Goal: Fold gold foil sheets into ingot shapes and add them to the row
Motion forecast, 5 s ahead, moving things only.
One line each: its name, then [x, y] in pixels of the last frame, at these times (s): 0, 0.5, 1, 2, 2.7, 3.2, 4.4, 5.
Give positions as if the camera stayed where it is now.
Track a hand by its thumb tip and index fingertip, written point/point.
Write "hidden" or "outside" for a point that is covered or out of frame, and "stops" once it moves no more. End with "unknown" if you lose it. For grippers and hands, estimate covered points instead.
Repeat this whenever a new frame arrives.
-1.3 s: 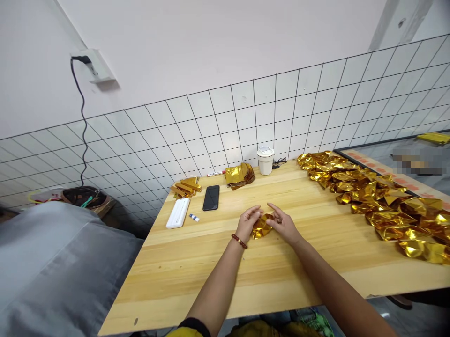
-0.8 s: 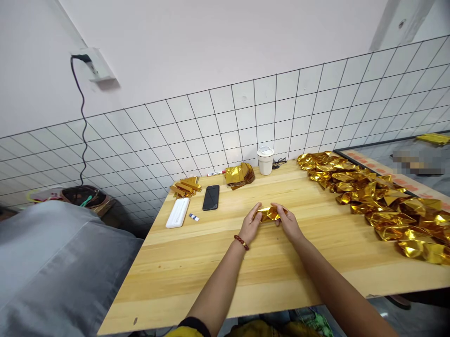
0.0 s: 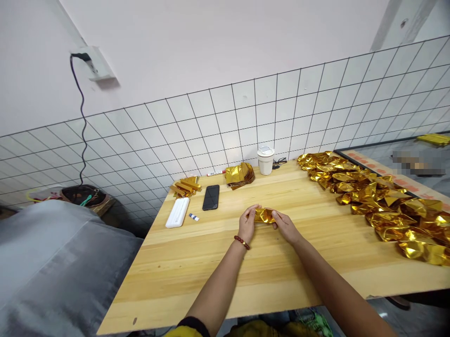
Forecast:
folded gold foil ingot: [265, 216] [267, 215] [265, 214] [265, 215] [260, 200] [264, 213] [266, 216] [266, 216]
left hand: [255, 209]/[259, 206] [257, 209]/[261, 207] [255, 209]/[256, 202] [254, 207]/[257, 203] [260, 211]/[259, 204] [256, 208]/[256, 205] [261, 212]/[265, 206] [263, 213]/[266, 208]
right hand: [272, 211]/[264, 210] [269, 215]/[264, 209] [272, 211]/[266, 207] [270, 213]/[264, 209] [265, 222]/[262, 208] [271, 211]/[267, 208] stops

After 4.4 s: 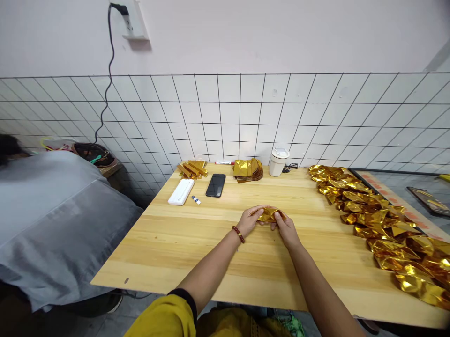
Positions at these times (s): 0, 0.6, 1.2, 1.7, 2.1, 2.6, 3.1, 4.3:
folded gold foil ingot: [268, 215] [268, 216] [270, 214] [274, 207] hidden hidden hidden hidden
white travel cup: [277, 166] [277, 166] [277, 166] [277, 166] [277, 166] [277, 166] hidden [275, 282]
white cup lid: [281, 153] [281, 153] [281, 153] [281, 153] [281, 153] [281, 153] hidden [278, 268]
left hand: [265, 210]/[269, 206] [266, 212]/[269, 208] [261, 207]/[268, 207] [247, 197]/[255, 198] [253, 200]/[256, 201] [261, 206]/[260, 205] [264, 209]/[264, 210] [278, 305]/[275, 231]
right hand: [275, 212]/[269, 209] [274, 213]/[267, 210] [282, 210]/[276, 204] [285, 207]/[282, 208] [357, 185]/[357, 184] [291, 210]/[291, 209] unknown

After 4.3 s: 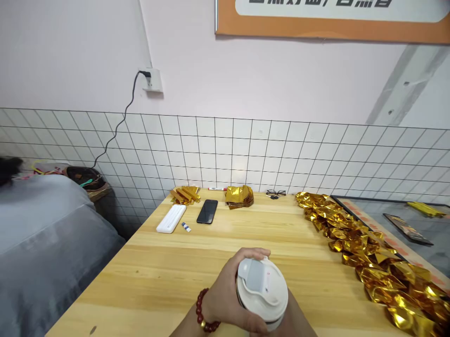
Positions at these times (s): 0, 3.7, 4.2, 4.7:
white travel cup: [264, 311] [276, 202] [261, 189] [261, 190]
white cup lid: [262, 286] [203, 246] [206, 246] [209, 245]
left hand: [265, 330]/[262, 254] [192, 244]/[203, 240] unknown
right hand: [246, 320]/[243, 267] [271, 208]/[278, 197] [259, 190]/[266, 184] unknown

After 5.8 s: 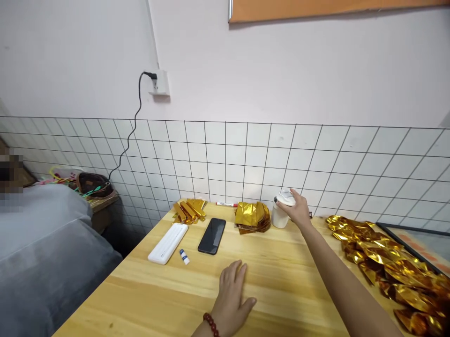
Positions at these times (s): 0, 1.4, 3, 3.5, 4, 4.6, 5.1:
gold foil sheet with beige back: hidden [252, 214] [275, 315] [257, 294] [257, 294] outside outside
right hand: [278, 201]/[291, 189] [259, 227]/[254, 229] [292, 318]/[287, 288] [299, 308]/[298, 273] outside outside outside

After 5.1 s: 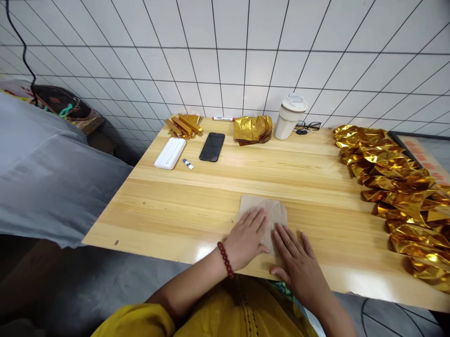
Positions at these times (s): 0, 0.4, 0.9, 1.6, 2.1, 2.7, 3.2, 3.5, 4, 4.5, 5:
gold foil sheet with beige back: [265, 223] [257, 224] [257, 243] [257, 252] [259, 274] [282, 254] [303, 241] [259, 276] [240, 266] [262, 248] [261, 240]
left hand: [270, 252]/[270, 223] [268, 257]/[262, 222] [261, 295]/[263, 241] [229, 247]/[242, 241] [241, 263]/[245, 250] [252, 252]/[259, 252] [265, 244]/[274, 231] [233, 253]/[235, 269] [242, 321]/[247, 283] [258, 296]/[261, 261] [252, 234]/[245, 212]
right hand: [271, 268]/[275, 236] [259, 251]/[262, 220] [266, 271]/[270, 234] [311, 278]/[288, 236] [285, 272]/[285, 246] [310, 237]/[314, 227] [306, 254]/[304, 232] [299, 244]/[295, 240] [262, 311]/[251, 276] [258, 281]/[261, 256] [274, 256]/[272, 250]

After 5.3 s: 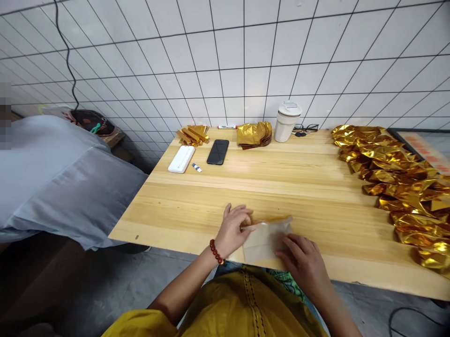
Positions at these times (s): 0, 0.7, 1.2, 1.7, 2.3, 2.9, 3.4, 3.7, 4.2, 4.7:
gold foil sheet with beige back: [266, 239] [278, 214] [278, 189] [275, 188] [276, 189] [275, 191] [273, 190] [276, 192] stops
left hand: [250, 230]/[250, 227] [266, 195]/[261, 183] [263, 172]/[259, 162] [276, 191]/[273, 179] [275, 193]/[269, 176] [274, 194]/[269, 175] [260, 184]/[258, 167] [259, 185]/[258, 169] [260, 185]/[259, 169] [259, 185]/[266, 176]
right hand: [282, 251]/[281, 238] [285, 202]/[287, 188] [286, 181]/[295, 168] [275, 196]/[277, 179] [279, 200]/[282, 181] [277, 180]/[287, 167] [279, 182]/[289, 167] [282, 181]/[293, 165] [288, 179]/[297, 164] [284, 183]/[286, 177]

